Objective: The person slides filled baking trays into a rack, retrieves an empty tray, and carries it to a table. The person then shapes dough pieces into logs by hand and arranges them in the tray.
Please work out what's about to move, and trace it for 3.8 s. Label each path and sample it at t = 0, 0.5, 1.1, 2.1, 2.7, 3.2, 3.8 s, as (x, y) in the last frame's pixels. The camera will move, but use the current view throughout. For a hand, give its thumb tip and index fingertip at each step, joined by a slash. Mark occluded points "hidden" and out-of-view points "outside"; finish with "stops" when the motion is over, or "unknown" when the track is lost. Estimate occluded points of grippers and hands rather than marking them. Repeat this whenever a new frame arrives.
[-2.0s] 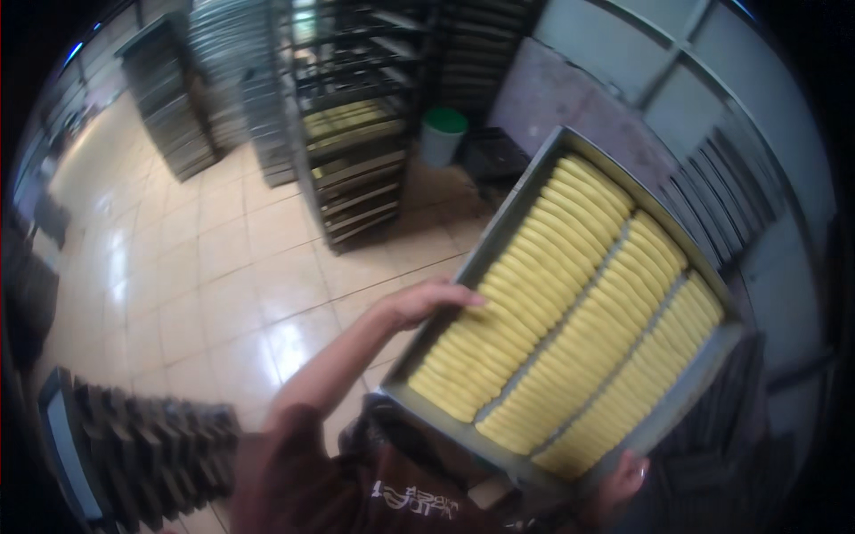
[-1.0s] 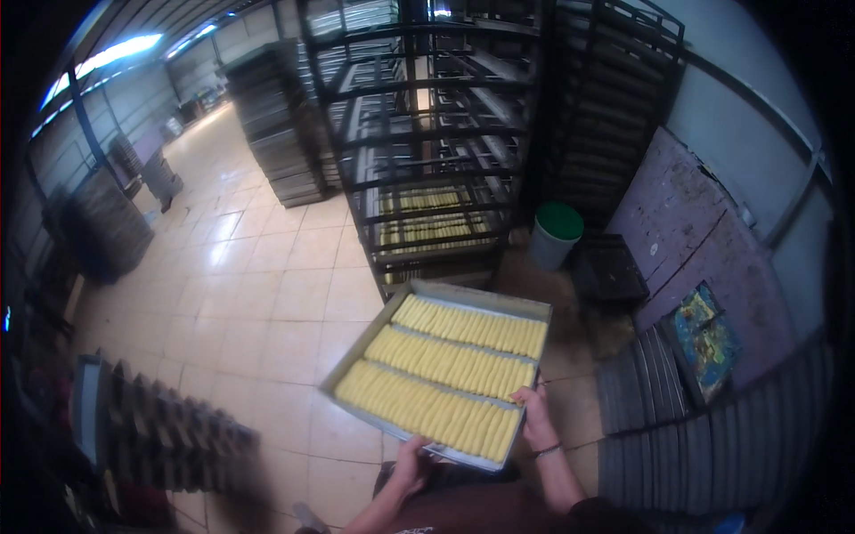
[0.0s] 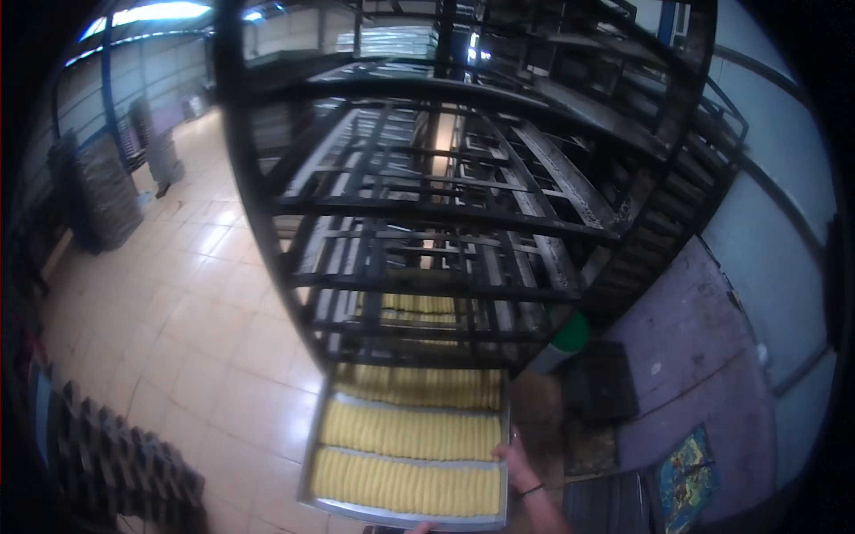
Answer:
metal tray of dough logs: (407, 438) (467, 335) (422, 349) hidden hidden hidden hidden
left hand: (418, 508)/(430, 507) (462, 407)/(465, 408) (412, 449)/(408, 448) outside unknown
right hand: (495, 454)/(503, 428) (547, 472)/(536, 482) (505, 458)/(508, 469) outside outside unknown

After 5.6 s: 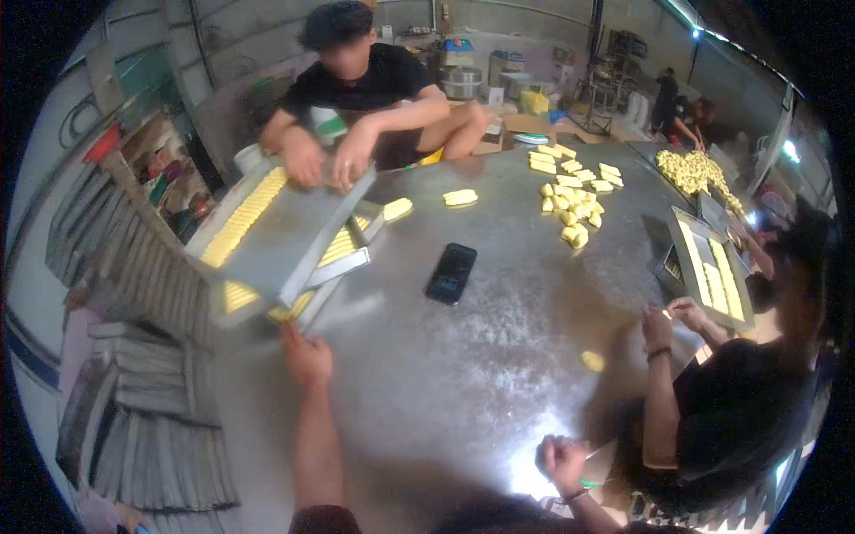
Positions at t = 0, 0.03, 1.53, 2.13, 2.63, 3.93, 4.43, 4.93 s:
metal tray of dough logs: (305, 264) (305, 264) (294, 442) (293, 501) outside hidden hidden hidden
metal tray of dough logs: (307, 299) (306, 300) (398, 446) (369, 532) outside stops
left hand: (315, 337)/(289, 318) (314, 338)/(287, 319) outside outside unknown
right hand: (548, 446)/(548, 452) (548, 446)/(548, 451) (481, 452)/(482, 444) (390, 530)/(377, 524) outside unknown

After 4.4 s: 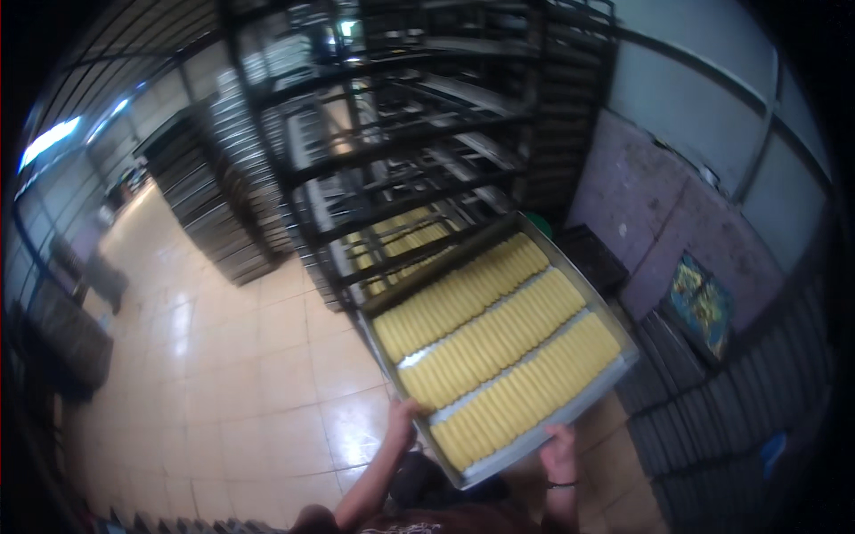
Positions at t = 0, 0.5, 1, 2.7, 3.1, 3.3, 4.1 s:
metal tray of dough logs: (494, 347) (485, 320) (419, 242) hidden hidden hidden (413, 202)
left hand: (418, 405)/(422, 391) (397, 360)/(405, 353) (286, 394)/(311, 386) unknown
right hand: (547, 430)/(548, 410) (524, 397)/(521, 386) (466, 273)/(462, 270) outside unknown

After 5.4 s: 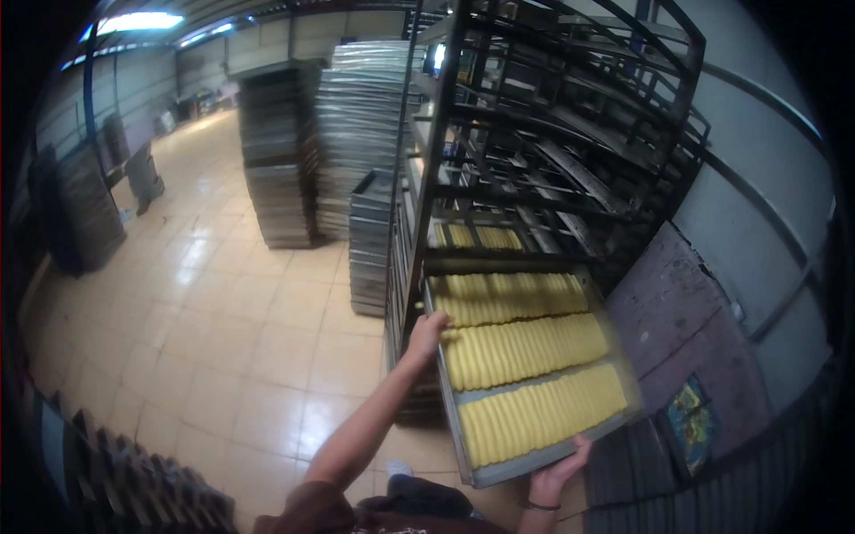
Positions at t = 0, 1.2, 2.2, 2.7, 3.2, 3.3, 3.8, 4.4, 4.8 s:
right hand: (585, 437)/(582, 421) (428, 421)/(449, 418) unknown

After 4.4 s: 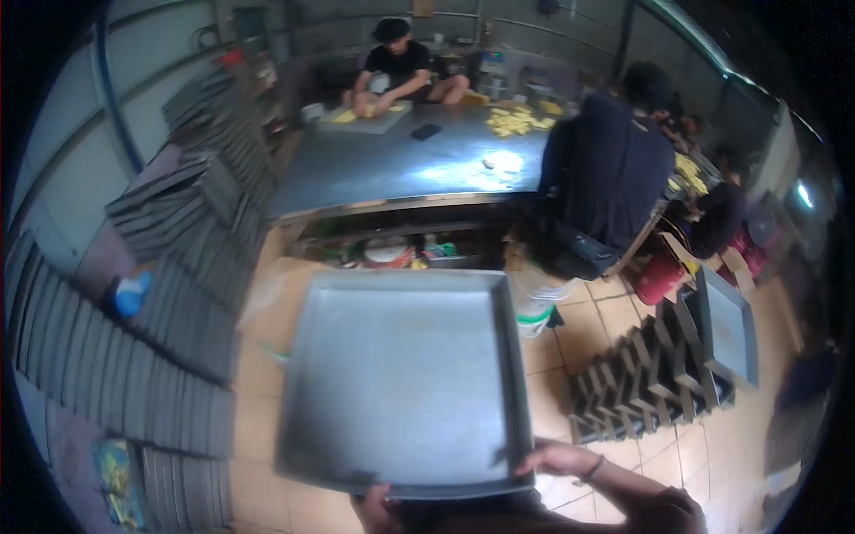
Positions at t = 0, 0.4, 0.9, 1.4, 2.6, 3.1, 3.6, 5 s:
empty metal baking tray: (405, 380) (311, 275) (314, 212) (326, 200) (312, 195) stops
handful of yellow dough pieces: (508, 127) (508, 127) (508, 127) (508, 127) (508, 127) (498, 124) (505, 138) (458, 154)
left hand: (377, 483)/(375, 473) (302, 338)/(301, 330) (312, 211)/(310, 213) (311, 177)/(311, 180) (415, 157)/(407, 158) (420, 146)/(414, 148) (423, 145)/(417, 148) (414, 144)/(419, 150)
right hand: (518, 467)/(495, 454) (473, 309)/(459, 324) (485, 229)/(491, 235) (436, 165)/(440, 169) (473, 127)/(492, 126) (481, 117)/(494, 111) (499, 121)/(503, 119) (443, 130)/(446, 130)

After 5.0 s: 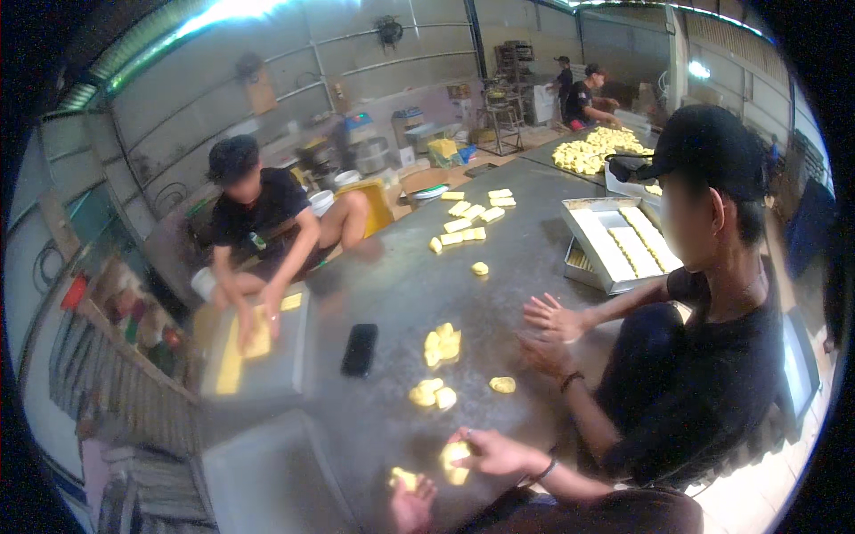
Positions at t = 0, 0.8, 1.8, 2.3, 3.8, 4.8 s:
yellow dough piece: (456, 462) (440, 489) (431, 457) (456, 491) (422, 493) (430, 476)
left hand: (398, 476)/(409, 470) (433, 493)/(435, 484) unknown
right hand: (455, 462)/(452, 444) (450, 484)/(445, 474) (436, 453)/(434, 449) (462, 491)/(457, 480) (446, 499)/(433, 490) (435, 474)/(431, 470)

